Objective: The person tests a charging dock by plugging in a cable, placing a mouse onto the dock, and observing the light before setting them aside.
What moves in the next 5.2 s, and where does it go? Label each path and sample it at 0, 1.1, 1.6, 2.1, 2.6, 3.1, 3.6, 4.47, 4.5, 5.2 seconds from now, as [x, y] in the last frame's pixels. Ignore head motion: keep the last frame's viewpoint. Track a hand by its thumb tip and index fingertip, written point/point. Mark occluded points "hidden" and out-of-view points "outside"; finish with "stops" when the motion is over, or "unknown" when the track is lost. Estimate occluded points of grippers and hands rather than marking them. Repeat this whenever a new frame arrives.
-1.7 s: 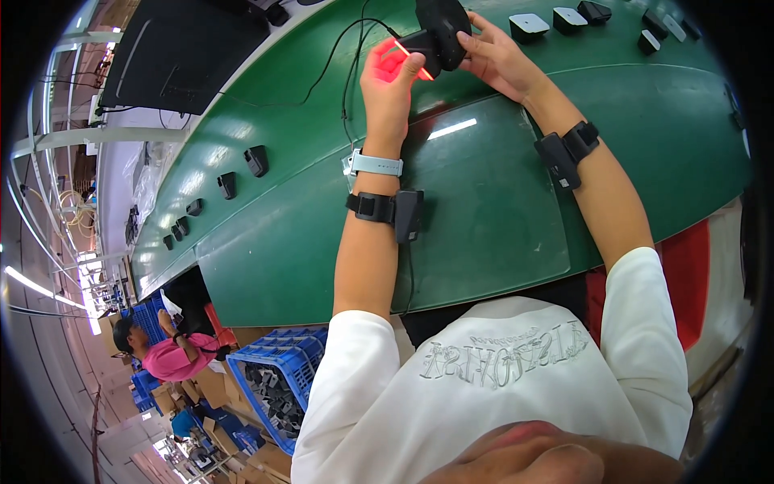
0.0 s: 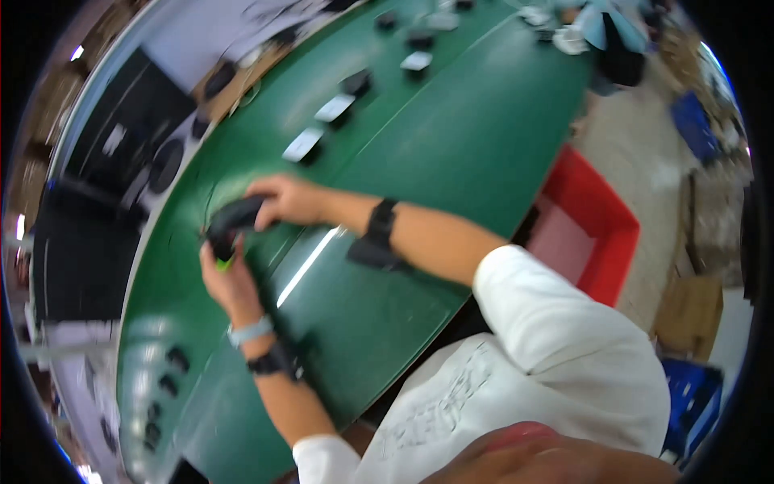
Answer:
black wireless mouse: [239, 215] [293, 282] stops
black charging dock with white base: [221, 247] [235, 226] [236, 228] [237, 227] [223, 241] [225, 240] [226, 241] [243, 230] [238, 235] [177, 357]
thin black charging cable: [214, 190] [210, 194] [214, 189] [219, 197] [209, 233] [211, 231] [210, 230] [220, 194] [215, 200] [236, 203]
left hand: [214, 241]/[214, 230] [228, 226]/[231, 222] [235, 223]/[238, 222] [248, 221]/[240, 221] [258, 217]/[242, 215] [258, 218]/[244, 216] [257, 220]/[244, 219] [256, 236]/[238, 215] [256, 234]/[238, 214] [166, 260]/[156, 266]
right hand: [263, 227]/[249, 208] [253, 225]/[244, 211] [255, 221]/[244, 211] [258, 220]/[242, 207] [262, 214]/[243, 200] [263, 218]/[243, 202] [263, 218]/[244, 203] [251, 207]/[257, 211] [252, 202]/[259, 207] [272, 216]/[272, 214]

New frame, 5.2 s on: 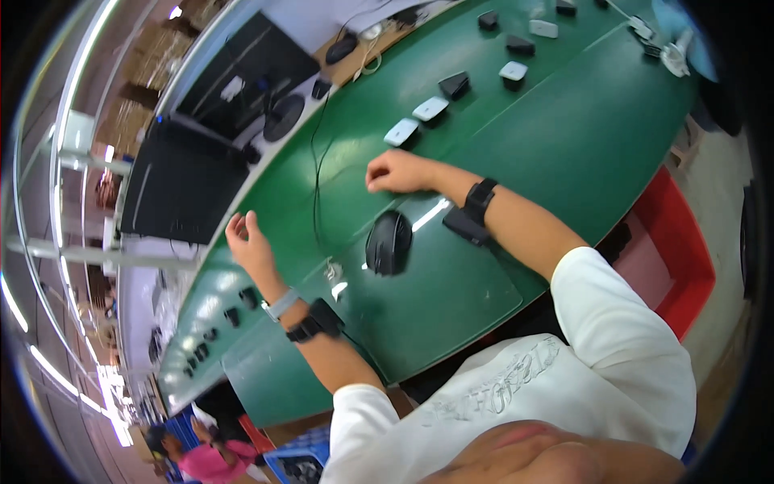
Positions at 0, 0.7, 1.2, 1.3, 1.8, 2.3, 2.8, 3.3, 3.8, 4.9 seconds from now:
black wireless mouse: [388, 242] [388, 242] [388, 242] [388, 242] [388, 242] [388, 242] [388, 242] [367, 162] [353, 162] [343, 177]
black charging dock with white base: [403, 133] [376, 143] [333, 187] [342, 193] [350, 189] [351, 192] [330, 200] [325, 189] [340, 183] [339, 199]
thin black charging cable: [339, 173] [338, 159] [337, 149] [331, 152] [323, 157] [323, 166] [292, 180] [283, 189] [293, 186] [301, 208]
left hand: [263, 212]/[251, 216] [382, 147]/[367, 116] [326, 192]/[318, 181] [336, 197]/[327, 184] [355, 196]/[343, 174] [358, 196]/[346, 174] [325, 190]/[330, 190] [317, 195]/[323, 183] [357, 192]/[332, 178] [360, 197]/[337, 180]
right hand: [371, 190]/[370, 188] [361, 199]/[357, 193] [356, 172]/[355, 172] [355, 170]/[353, 170] [364, 164]/[360, 163] [364, 175]/[356, 157] [397, 210]/[374, 204] [379, 151]/[355, 156] [363, 163]/[355, 145] [357, 202]/[345, 151]

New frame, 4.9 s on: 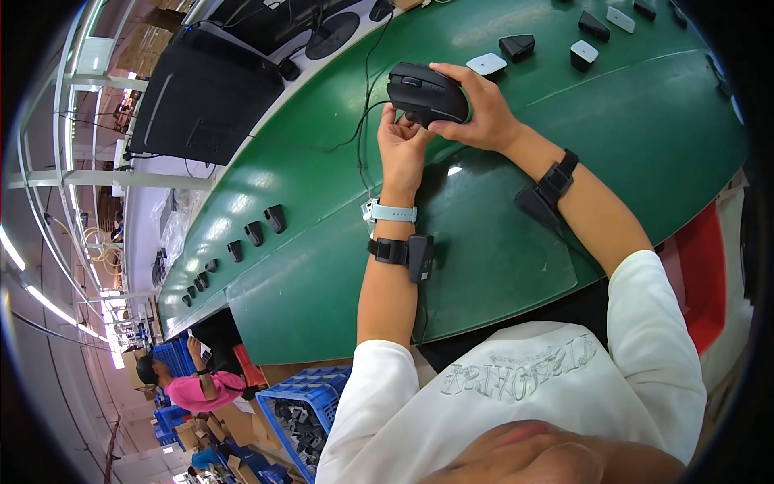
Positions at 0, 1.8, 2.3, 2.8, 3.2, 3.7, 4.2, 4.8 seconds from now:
black wireless mouse: [427, 93] [470, 180] stops
black charging dock with white base: [412, 117] [415, 116] [415, 119] [418, 118] [418, 119] [419, 120] [422, 116] [301, 146]
thin black charging cable: [362, 120] [385, 89] [388, 102] [384, 108] [383, 110] [384, 111] [391, 83] [368, 97]
left hand: [435, 122]/[411, 97] [434, 114]/[415, 107] [437, 113]/[417, 106] [441, 116]/[420, 108] [441, 117]/[421, 109] [441, 118]/[419, 107] [457, 117]/[434, 97] [334, 136]/[324, 132]
right hand: [434, 126]/[434, 65] [438, 101]/[422, 97] [439, 102]/[423, 98] [443, 103]/[424, 97] [442, 104]/[424, 97] [446, 107]/[428, 98] [456, 86]/[455, 89] [456, 101]/[447, 94]

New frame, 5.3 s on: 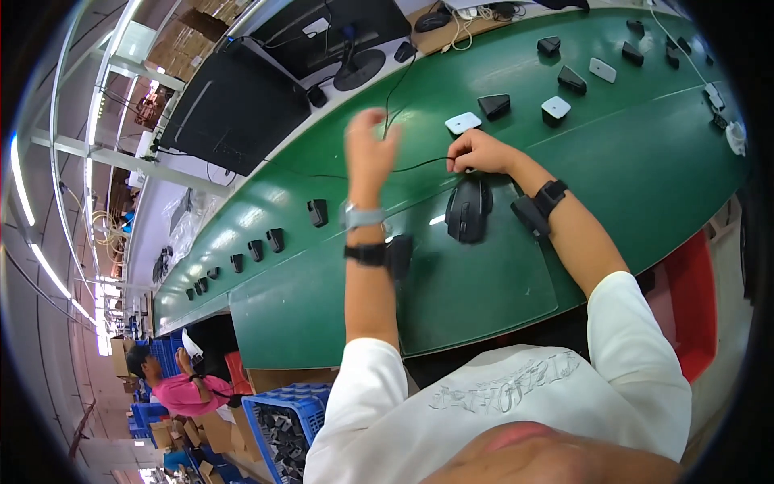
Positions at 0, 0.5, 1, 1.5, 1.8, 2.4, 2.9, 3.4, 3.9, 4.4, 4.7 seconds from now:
black wireless mouse: [468, 209] [468, 209] [468, 209] [468, 209] [468, 209] [468, 209] [457, 206] [446, 122] [441, 126] [427, 137] [444, 129]
black charging dock with white base: [463, 125] [412, 105] [425, 156] [424, 155] [426, 157] [398, 153] [399, 150] [412, 144] [429, 145] [417, 156] [400, 150]
thin black charging cable: [415, 166] [429, 129] [404, 116] [406, 119] [406, 121] [357, 136] [354, 139] [358, 136] [378, 140] [375, 152] [353, 134]
left hand: [392, 130]/[376, 121] [422, 107]/[408, 89] [437, 170]/[423, 137] [438, 166]/[425, 141] [438, 166]/[428, 141] [423, 146]/[401, 143] [381, 146]/[395, 130] [403, 139]/[401, 133] [436, 149]/[421, 135] [433, 156]/[421, 136] [398, 138]/[403, 133]
right hand: [457, 171]/[451, 171] [446, 158]/[445, 154] [447, 138]/[445, 137] [448, 142]/[449, 142] [448, 146]/[450, 145] [479, 190]/[433, 169] [483, 206]/[424, 183] [459, 114]/[447, 106] [446, 143]/[439, 105] [436, 166]/[428, 114] [450, 144]/[442, 116]

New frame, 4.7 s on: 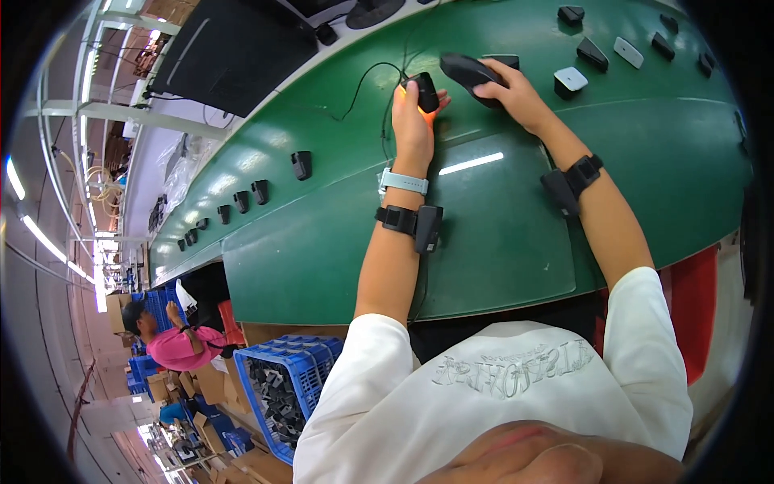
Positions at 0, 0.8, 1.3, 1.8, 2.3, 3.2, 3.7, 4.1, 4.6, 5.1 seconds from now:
black wireless mouse: [473, 77] [500, 176] stops
black charging dock with white base: [421, 94] [444, 100] [450, 101] [449, 100] [450, 102] [460, 107] [321, 144] [316, 158] stops
black charging dock with white base: [504, 62] [504, 62] [504, 62] [504, 62] [504, 62] [504, 62] [504, 62] [489, 80] [460, 83] [463, 96]
thin black charging cable: [366, 73] [424, 52] [426, 68] [424, 66] [422, 78] [430, 73] [424, 61] [439, 54] [444, 51] [437, 58]
left hand: [419, 81]/[425, 78] [464, 97]/[453, 94] [470, 102]/[458, 95] [469, 102]/[455, 92] [467, 99]/[452, 92] [477, 117]/[456, 98] [334, 127]/[309, 131] [483, 92]/[467, 61] [433, 84]/[419, 66] [452, 96]/[443, 85]
right hand: [479, 95]/[471, 64] [477, 85]/[474, 88] [475, 88]/[470, 87] [474, 89]/[468, 85] [475, 92]/[471, 90] [483, 81]/[498, 94] [477, 85]/[483, 94] [484, 63]/[481, 71] [477, 81]/[479, 81] [477, 90]/[481, 91]

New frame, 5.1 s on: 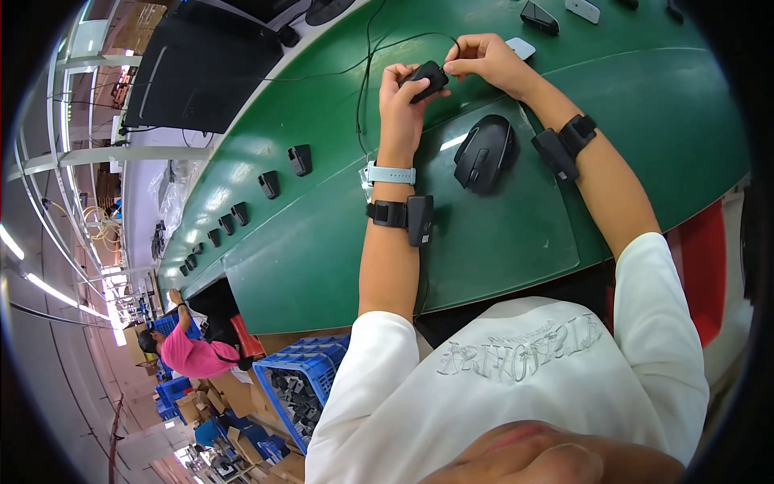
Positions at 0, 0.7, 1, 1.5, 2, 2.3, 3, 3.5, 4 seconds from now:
black wireless mouse: [485, 154] [478, 158] [463, 154] [458, 149] [452, 172] [445, 142] [447, 48] [431, 44] [421, 55]
black charging dock with white base: [424, 81] [381, 80] [377, 75] [384, 76] [376, 79] [368, 84] [410, 75] [413, 73] [404, 84]
thin black charging cable: [400, 41] [342, 63] [337, 69] [334, 68] [327, 69] [320, 75] [355, 42] [359, 66] [356, 74]
left hand: [422, 78]/[411, 68] [368, 70]/[396, 64] [373, 70]/[394, 61] [385, 67]/[393, 65] [383, 64]/[387, 62] [375, 68]/[380, 66] [437, 70]/[406, 53] [432, 74]/[408, 55] [435, 81]/[410, 48]
right hand: [447, 68]/[452, 68] [513, 161]/[456, 143] [500, 154]/[454, 133] [443, 107]/[435, 98] [461, 181]/[445, 141] [466, 159]/[425, 123] [463, 41]/[438, 34] [428, 64]/[435, 19] [422, 88]/[435, 19]

